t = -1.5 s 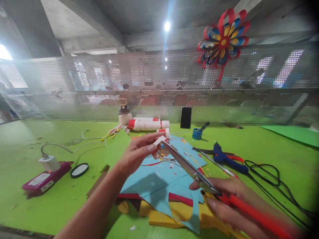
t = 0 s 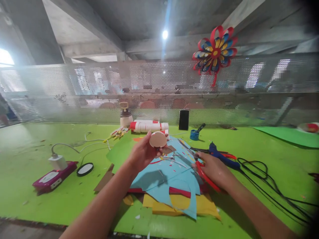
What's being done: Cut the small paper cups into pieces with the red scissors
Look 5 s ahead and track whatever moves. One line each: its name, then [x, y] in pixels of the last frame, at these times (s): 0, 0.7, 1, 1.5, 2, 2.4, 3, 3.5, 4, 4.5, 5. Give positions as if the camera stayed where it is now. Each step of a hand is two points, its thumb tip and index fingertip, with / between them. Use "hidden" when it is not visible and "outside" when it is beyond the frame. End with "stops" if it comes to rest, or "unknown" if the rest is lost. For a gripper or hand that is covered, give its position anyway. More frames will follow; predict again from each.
red and yellow scissors: [197, 161] [198, 168] [200, 174] stops
round paper cup base: [158, 139] [158, 143] [162, 149] [172, 159] [175, 161] [171, 156] [172, 156] [172, 157] [172, 159] [168, 160] [163, 153]
left hand: [152, 130]/[166, 138] [152, 134]/[165, 138] [158, 138]/[170, 145] [169, 145]/[179, 156] [171, 147]/[181, 158] [166, 143]/[176, 151] [166, 144]/[179, 154] [165, 145]/[172, 158] [166, 143]/[169, 158] [168, 154]/[165, 156] [164, 154]/[168, 154]
right hand: [194, 163]/[194, 156] [197, 166]/[196, 156] [178, 145]/[174, 146] [172, 149]/[171, 153] [177, 152]/[175, 160] [177, 147]/[176, 156] [176, 150]/[176, 153] [175, 147]/[175, 153] [175, 150]/[176, 154] [174, 147]/[172, 151] [170, 150]/[169, 152]

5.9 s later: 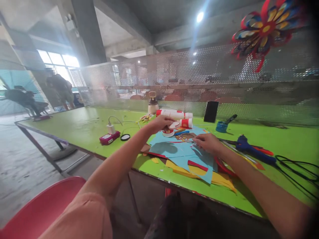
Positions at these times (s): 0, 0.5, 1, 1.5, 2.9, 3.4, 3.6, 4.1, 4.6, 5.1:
round paper cup base: [173, 124] hidden hidden hidden [133, 133] stops
red and white paper cup: [186, 123] [186, 123] [186, 123] [186, 123] [186, 123] [186, 123] [186, 123] [186, 123] [185, 121] [194, 123]
right hand: [192, 140]/[194, 142] [190, 142]/[191, 142] [190, 141]/[192, 142] [189, 143]/[191, 143] [189, 146]/[190, 144] [188, 149]/[187, 146] [188, 145]/[188, 142] [196, 126]/[197, 125] [186, 118]/[187, 119] [198, 127]/[196, 130]

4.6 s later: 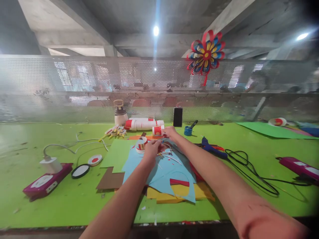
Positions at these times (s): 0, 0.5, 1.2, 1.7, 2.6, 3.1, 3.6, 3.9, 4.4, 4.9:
red and yellow scissors: [194, 169] [194, 169] [194, 160] [193, 158] [202, 151] [201, 156] [200, 157] [196, 158] stops
red and white paper cup: [158, 131] [170, 136] [167, 133] [165, 133] [157, 133] [161, 132] [162, 134] [165, 134] [163, 134] [162, 133]
left hand: [163, 140]/[162, 143] [170, 138]/[169, 136] [167, 135]/[157, 123] [164, 133]/[160, 125] [156, 130]/[154, 126] [155, 132]/[157, 131] [158, 133]/[161, 128] [160, 135]/[160, 127] [159, 131]/[159, 128] [157, 131]/[157, 125]
right hand: [159, 128]/[160, 128] [173, 140]/[171, 141] [200, 168]/[192, 158] [194, 161]/[193, 158] [203, 153]/[198, 159] [203, 154]/[200, 164] [200, 158]/[198, 166] [191, 163]/[189, 155] [190, 165]/[187, 155] [191, 157]/[186, 158]

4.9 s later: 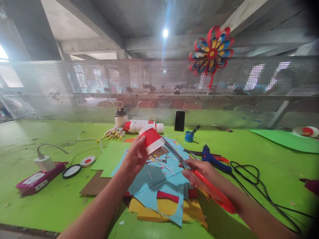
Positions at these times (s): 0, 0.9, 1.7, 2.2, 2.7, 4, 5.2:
red and white paper cup: [151, 139] [152, 140] [154, 144] [154, 143] [154, 143] [158, 146] [151, 137]
left hand: [146, 136]/[149, 129] [150, 137]/[154, 134] [153, 141]/[160, 139] [155, 141]/[160, 137] [154, 141]/[159, 138] [156, 144]/[163, 141] [154, 142]/[149, 131]
right hand: [181, 170]/[178, 169] [181, 176]/[178, 178] [188, 174]/[175, 181] [185, 174]/[176, 178] [184, 174]/[177, 181] [182, 175]/[192, 190] [183, 170]/[184, 179]

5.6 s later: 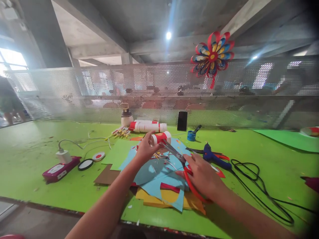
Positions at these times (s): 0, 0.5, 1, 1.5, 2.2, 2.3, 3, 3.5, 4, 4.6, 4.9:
left hand: [161, 144]/[156, 133] [163, 146]/[157, 136] [161, 145]/[155, 135] [165, 146]/[157, 135] [163, 145]/[158, 134] [163, 146]/[158, 134] [164, 144]/[161, 133] [166, 144]/[162, 133] [164, 143]/[161, 134] [163, 141]/[165, 138] [163, 141]/[164, 139]
right hand: [178, 169]/[182, 158] [188, 164]/[184, 155] [188, 166]/[182, 155] [189, 167]/[182, 156] [190, 163]/[181, 155] [189, 163]/[181, 155] [186, 163]/[180, 155] [188, 164]/[182, 155] [187, 164]/[180, 156] [185, 165]/[178, 156] [184, 165]/[178, 158]

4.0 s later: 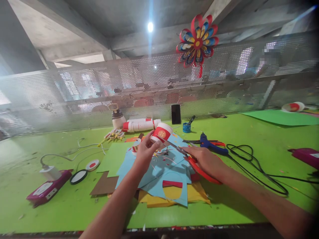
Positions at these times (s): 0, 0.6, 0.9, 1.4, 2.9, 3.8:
left hand: [160, 140]/[156, 131] [159, 138]/[160, 135] [159, 139]/[159, 136] [157, 138]/[158, 135] [156, 136]/[160, 139] [151, 139]/[152, 138]
right hand: [186, 157]/[178, 150] [184, 158]/[176, 151] [183, 159]/[176, 153] [182, 160]/[173, 154] [182, 160]/[179, 159] [187, 164]/[193, 170]

